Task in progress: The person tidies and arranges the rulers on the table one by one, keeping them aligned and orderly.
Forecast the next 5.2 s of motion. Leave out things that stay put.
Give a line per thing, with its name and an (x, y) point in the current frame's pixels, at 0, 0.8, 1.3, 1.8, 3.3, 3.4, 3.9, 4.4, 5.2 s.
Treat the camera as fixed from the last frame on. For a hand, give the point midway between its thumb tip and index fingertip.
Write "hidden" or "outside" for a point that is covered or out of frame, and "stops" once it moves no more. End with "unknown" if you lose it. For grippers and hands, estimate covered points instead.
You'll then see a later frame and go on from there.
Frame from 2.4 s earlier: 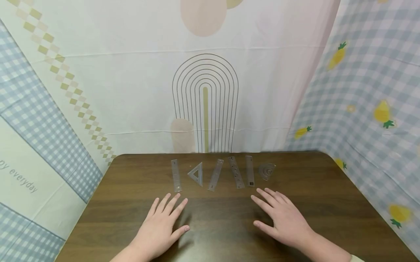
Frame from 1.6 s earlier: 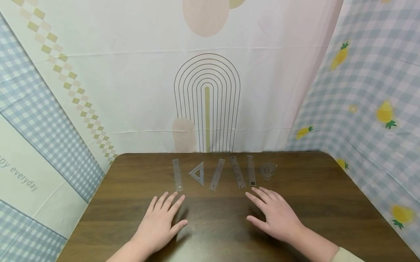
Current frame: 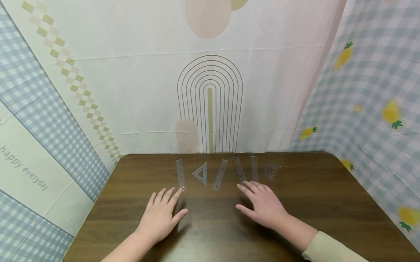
right hand: (238, 195) (232, 191) (229, 190) (223, 187) (213, 178) (212, 177) (208, 175) (202, 172) (195, 167)

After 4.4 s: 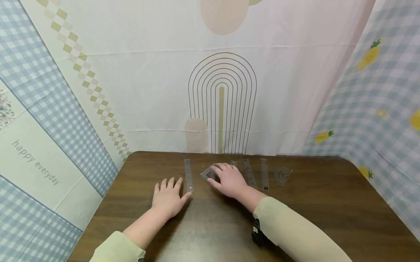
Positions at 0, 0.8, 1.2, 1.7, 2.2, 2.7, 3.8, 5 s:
right hand: (211, 173) (204, 167) (199, 165) (191, 162) (188, 162) (188, 161) (190, 163) (193, 158)

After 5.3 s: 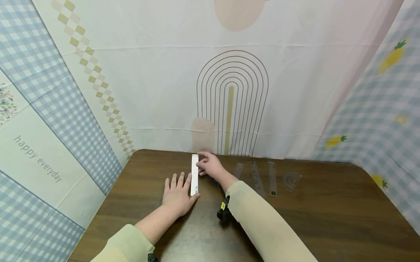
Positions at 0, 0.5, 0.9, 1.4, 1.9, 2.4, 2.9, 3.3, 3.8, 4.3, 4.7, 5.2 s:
clear straight ruler: (195, 175) (195, 175) (198, 175) (200, 179) (202, 184) (204, 191) (204, 196) (204, 201) (204, 208) (204, 215) stops
right hand: (198, 158) (200, 157) (202, 157) (206, 160) (208, 164) (209, 169) (211, 174) (210, 178) (210, 185) (209, 192) stops

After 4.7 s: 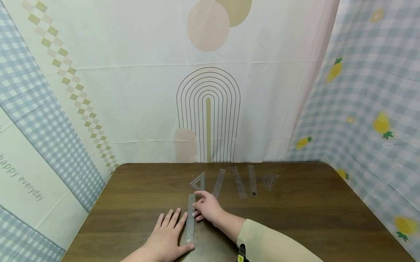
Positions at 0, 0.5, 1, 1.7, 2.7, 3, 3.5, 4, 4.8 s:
right hand: (195, 198) (195, 199) (195, 201) (195, 205) stops

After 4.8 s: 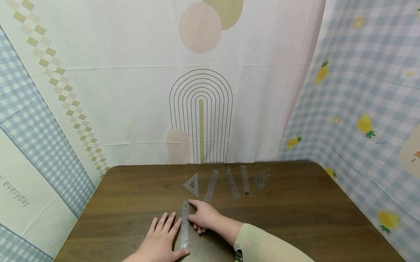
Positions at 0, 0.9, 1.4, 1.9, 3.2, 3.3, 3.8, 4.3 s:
right hand: (189, 209) (189, 209) (191, 206) (197, 202) (214, 197) (214, 196) (217, 192) (219, 189)

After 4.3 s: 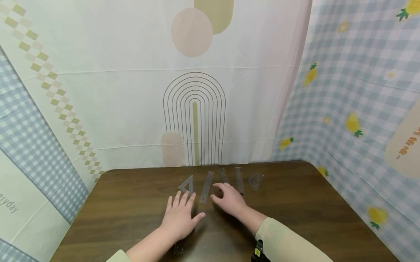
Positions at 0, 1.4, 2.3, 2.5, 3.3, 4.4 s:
left hand: (201, 203) (205, 197) (205, 196) (205, 196) (207, 195) (209, 195)
right hand: (214, 190) (215, 180) (211, 179) stops

